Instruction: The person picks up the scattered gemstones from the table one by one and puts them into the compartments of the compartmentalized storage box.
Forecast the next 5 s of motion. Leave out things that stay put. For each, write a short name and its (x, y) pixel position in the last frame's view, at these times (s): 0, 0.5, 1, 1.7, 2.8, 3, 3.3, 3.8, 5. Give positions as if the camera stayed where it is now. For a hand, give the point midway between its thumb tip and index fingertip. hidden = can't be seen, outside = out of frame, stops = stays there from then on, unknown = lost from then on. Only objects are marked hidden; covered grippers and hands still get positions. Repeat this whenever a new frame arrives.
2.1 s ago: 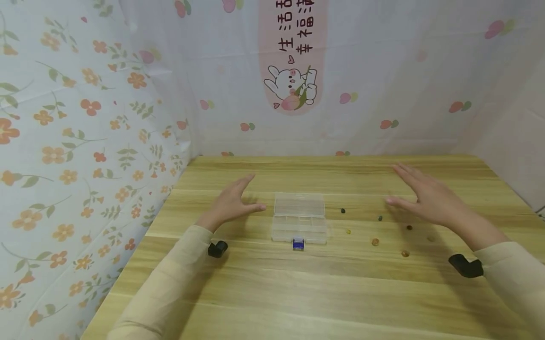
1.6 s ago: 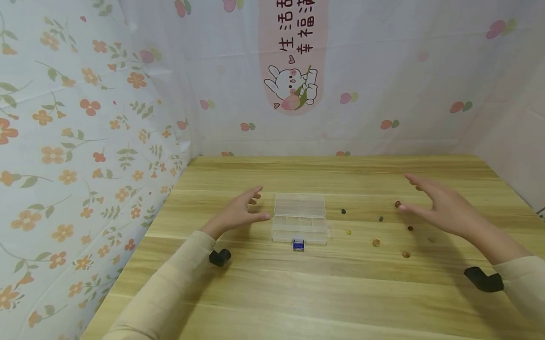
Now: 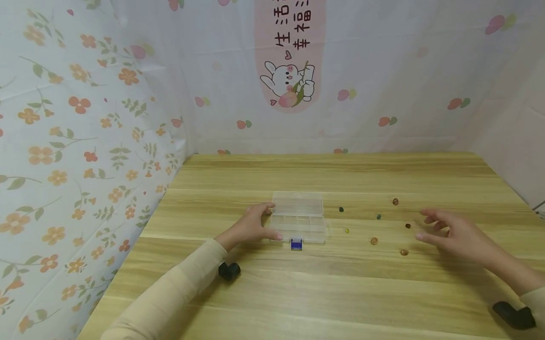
pale gray-green gemstone: (430, 237) (430, 237) (430, 237) (430, 237) (430, 237) (429, 236) (429, 235) (430, 233) (389, 213)
right hand: (424, 224) (429, 233) (430, 236) (431, 236) (430, 236) (431, 236) (431, 236) (431, 234) (392, 215)

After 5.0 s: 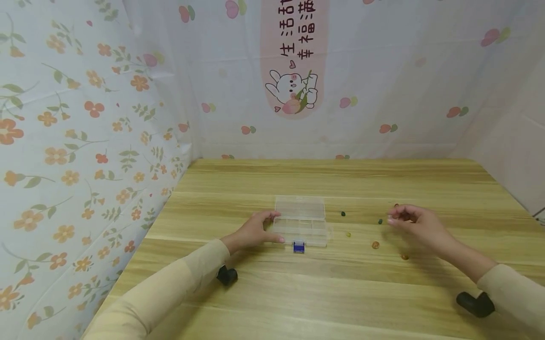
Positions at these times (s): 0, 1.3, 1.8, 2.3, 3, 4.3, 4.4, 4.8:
pale gray-green gemstone: (390, 216) (322, 212) (302, 212) (290, 211) (279, 218) (279, 224) stops
right hand: (393, 219) (323, 215) (305, 214) (292, 213) (283, 220) (282, 223) (282, 223) (286, 219)

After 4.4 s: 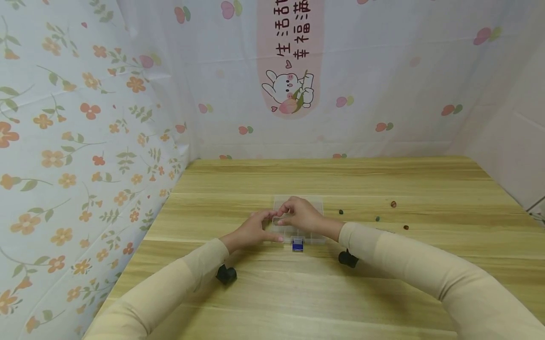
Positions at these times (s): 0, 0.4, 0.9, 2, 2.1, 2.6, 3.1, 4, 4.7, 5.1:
right hand: (281, 222) (284, 218) (297, 210) (334, 212) (339, 211) (366, 211) (388, 216) (411, 220) (407, 226) (407, 228)

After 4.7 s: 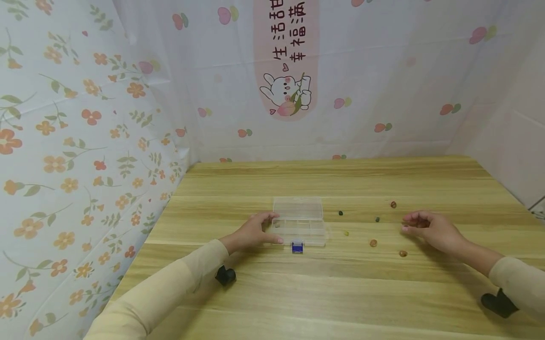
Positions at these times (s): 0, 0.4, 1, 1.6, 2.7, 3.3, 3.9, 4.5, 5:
dark maroon gemstone: (406, 227) (406, 227) (407, 227) (405, 228) (388, 211) (363, 202) (337, 198) (313, 207) (298, 210)
right hand: (406, 226) (406, 228) (407, 230) (408, 230) (392, 214) (367, 204) (340, 201) (315, 208) (300, 212)

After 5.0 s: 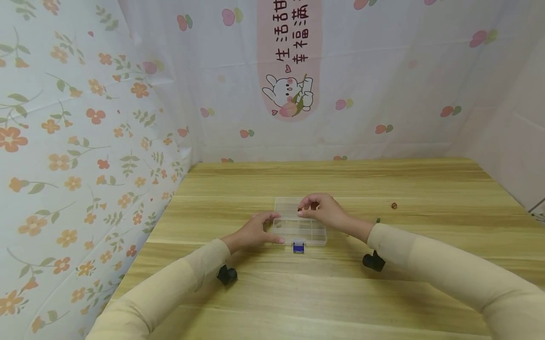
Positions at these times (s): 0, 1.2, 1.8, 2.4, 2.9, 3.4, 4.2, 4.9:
dark maroon gemstone: (300, 210) (291, 221) (291, 222) (293, 230) stops
right hand: (302, 213) (292, 223) (292, 225) (293, 224) (301, 217) (315, 212) (344, 204) (372, 202)

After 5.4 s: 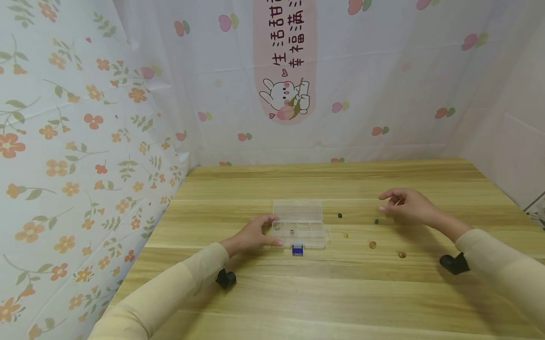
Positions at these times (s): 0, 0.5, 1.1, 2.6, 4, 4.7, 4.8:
reddish-brown gemstone: (391, 206) (391, 206) (391, 206) (387, 208) (385, 208) (379, 202) (377, 201)

